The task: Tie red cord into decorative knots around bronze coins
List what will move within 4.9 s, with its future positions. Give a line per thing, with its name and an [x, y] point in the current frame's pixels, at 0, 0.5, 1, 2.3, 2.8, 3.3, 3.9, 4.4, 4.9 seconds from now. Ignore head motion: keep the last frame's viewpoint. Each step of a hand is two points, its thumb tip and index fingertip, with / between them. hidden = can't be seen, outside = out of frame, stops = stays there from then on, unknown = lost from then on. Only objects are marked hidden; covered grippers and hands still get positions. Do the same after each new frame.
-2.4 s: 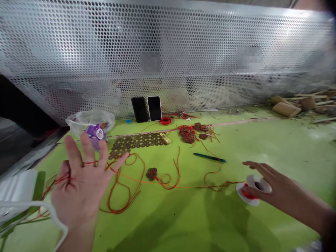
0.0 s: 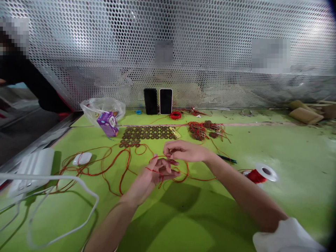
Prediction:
red cord strand from the spool: [160, 168] [158, 171] [156, 168] [153, 164] [150, 166] [157, 165] [161, 166] [160, 166] [159, 163]
left hand: [162, 155]/[170, 174] [164, 161]/[163, 187] [159, 156]/[172, 160] [155, 153]/[168, 151] [150, 154]/[162, 151] [158, 154]/[171, 148] [164, 158]/[175, 155] [161, 155]/[171, 147] [158, 155]/[166, 145]
right hand: [171, 158]/[172, 161] [165, 166]/[168, 168] [167, 151]/[169, 156] [175, 153]/[182, 159] [178, 150]/[182, 154] [176, 151]/[175, 155] [172, 157]/[172, 160] [177, 152]/[176, 155] [174, 157]/[174, 158]

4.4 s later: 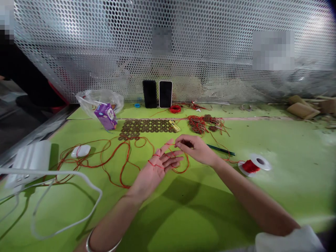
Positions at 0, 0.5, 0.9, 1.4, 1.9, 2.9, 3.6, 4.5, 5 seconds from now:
red cord strand from the spool: [160, 157] [159, 155] [153, 152] [154, 152] [152, 153] [152, 154] [148, 152] [147, 154] [147, 156]
left hand: [160, 147]/[170, 140] [158, 147]/[165, 138] [148, 143]/[152, 130] [148, 143]/[156, 132] [147, 145]/[159, 135] [151, 145]/[164, 139] [140, 145]/[149, 138] [139, 146]/[144, 138] [137, 143]/[144, 132]
right hand: [176, 144]/[176, 147] [174, 149]/[174, 150] [171, 158]/[170, 162] [169, 158]/[169, 155] [166, 156]/[164, 155] [176, 147]/[176, 156] [197, 132]/[196, 141] [163, 166]/[164, 168] [167, 169]/[167, 173]

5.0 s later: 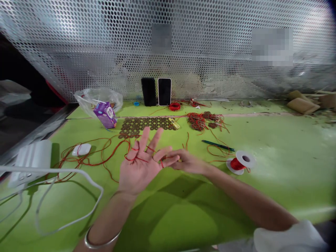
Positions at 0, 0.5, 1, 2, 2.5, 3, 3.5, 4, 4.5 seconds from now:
red cord strand from the spool: [147, 153] [156, 155] [165, 161] [170, 160] [155, 152] [150, 151] [150, 150] [153, 152] [139, 148]
left hand: [137, 140]/[143, 129] [150, 141]/[163, 131] [166, 151]/[182, 151] [174, 155]/[180, 151] [146, 142]/[153, 127] [143, 140]/[151, 125] [145, 139]/[151, 133] [149, 143]/[154, 144] [130, 138]/[136, 128]
right hand: [167, 165]/[167, 169] [177, 146]/[176, 150] [179, 137]/[178, 143] [172, 153]/[170, 156] [173, 143]/[172, 157] [169, 152]/[165, 143] [158, 153]/[157, 148] [158, 157]/[158, 152] [160, 155]/[158, 152]

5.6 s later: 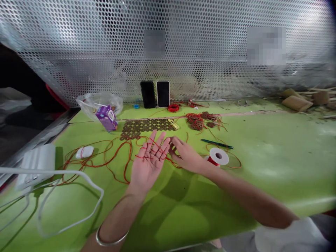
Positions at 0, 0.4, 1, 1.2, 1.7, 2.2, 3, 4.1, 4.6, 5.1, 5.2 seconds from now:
left hand: [147, 144]/[154, 130] [144, 144]/[149, 131] [146, 145]/[155, 134] [148, 145]/[157, 136] [152, 145]/[162, 141] [153, 145]/[159, 150] [142, 143]/[149, 130] [145, 143]/[150, 131] [151, 146]/[156, 139] [149, 144]/[155, 140] [147, 143]/[152, 136]
right hand: [170, 151]/[165, 147] [163, 160]/[161, 158] [168, 153]/[165, 153] [168, 152]/[167, 152] [170, 153]/[167, 150] [170, 156]/[166, 152] [169, 154]/[166, 153] [163, 152]/[162, 154] [169, 146]/[167, 146] [169, 148]/[166, 147] [173, 145]/[170, 142]

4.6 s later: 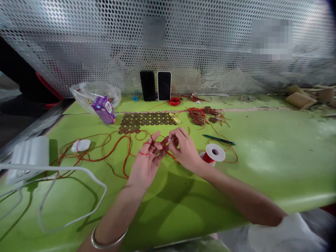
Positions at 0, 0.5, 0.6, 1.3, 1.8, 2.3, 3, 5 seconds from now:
left hand: [152, 140]/[157, 133] [150, 139]/[156, 134] [148, 137]/[154, 130] [149, 138]/[156, 125] [152, 139]/[162, 131] [152, 139]/[157, 140] [147, 137]/[155, 133] [153, 140]/[154, 139]
right hand: [170, 140]/[169, 141] [171, 143]/[168, 141] [175, 140]/[172, 137] [160, 147]/[159, 148] [169, 140]/[167, 141] [166, 141]/[165, 140] [167, 132]/[162, 135] [157, 137]/[156, 139]

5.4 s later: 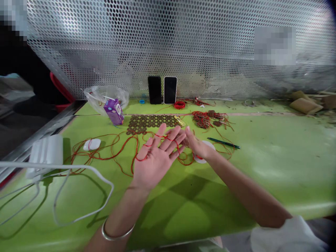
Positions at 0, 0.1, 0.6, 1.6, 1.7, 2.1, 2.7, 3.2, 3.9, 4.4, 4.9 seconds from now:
white spool of red cord: [205, 152] [205, 152] [205, 152] [205, 152] [205, 152] [205, 152] [205, 152] [205, 152] [204, 151] [218, 148] [215, 142]
red cord strand from the spool: [164, 139] [161, 138] [158, 141] [166, 140] [165, 140] [166, 140] [162, 138] [170, 142] [152, 138] [154, 137] [157, 137]
left hand: [153, 135]/[162, 124] [150, 135]/[158, 123] [151, 135]/[154, 130] [162, 138]/[167, 128] [160, 138]/[166, 128] [163, 137]/[168, 126] [156, 135]/[159, 122] [175, 144]/[177, 132] [145, 136]/[148, 122] [146, 136]/[145, 121] [147, 135]/[151, 120]

